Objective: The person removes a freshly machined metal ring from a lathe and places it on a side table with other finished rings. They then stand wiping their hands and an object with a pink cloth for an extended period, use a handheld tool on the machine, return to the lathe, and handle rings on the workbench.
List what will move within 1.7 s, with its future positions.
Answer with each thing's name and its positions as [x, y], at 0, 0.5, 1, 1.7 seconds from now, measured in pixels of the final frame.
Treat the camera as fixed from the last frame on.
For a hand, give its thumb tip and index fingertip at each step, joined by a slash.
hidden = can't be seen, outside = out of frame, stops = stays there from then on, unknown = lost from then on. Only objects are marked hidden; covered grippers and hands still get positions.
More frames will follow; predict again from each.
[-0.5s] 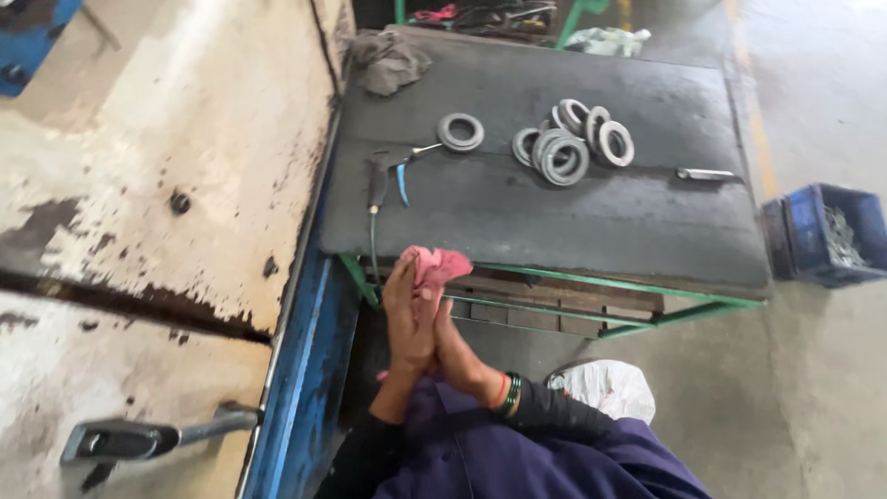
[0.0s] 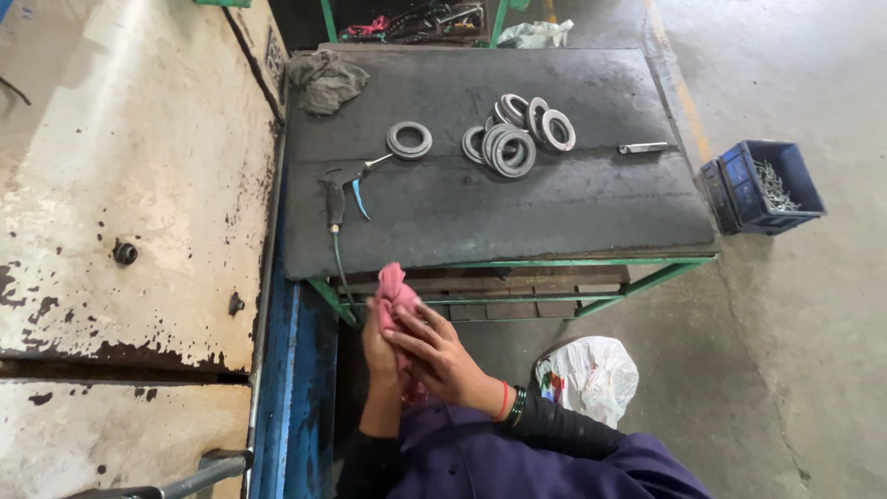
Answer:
pink cloth: [395, 298] [466, 319] [462, 202] [535, 226]
left hand: [362, 300]/[394, 283] [462, 337]/[462, 313] [453, 190]/[407, 176] [646, 470]/[667, 464]
right hand: [411, 363]/[391, 334] [473, 367]/[472, 333] [566, 416]/[563, 393] outside/[718, 481]

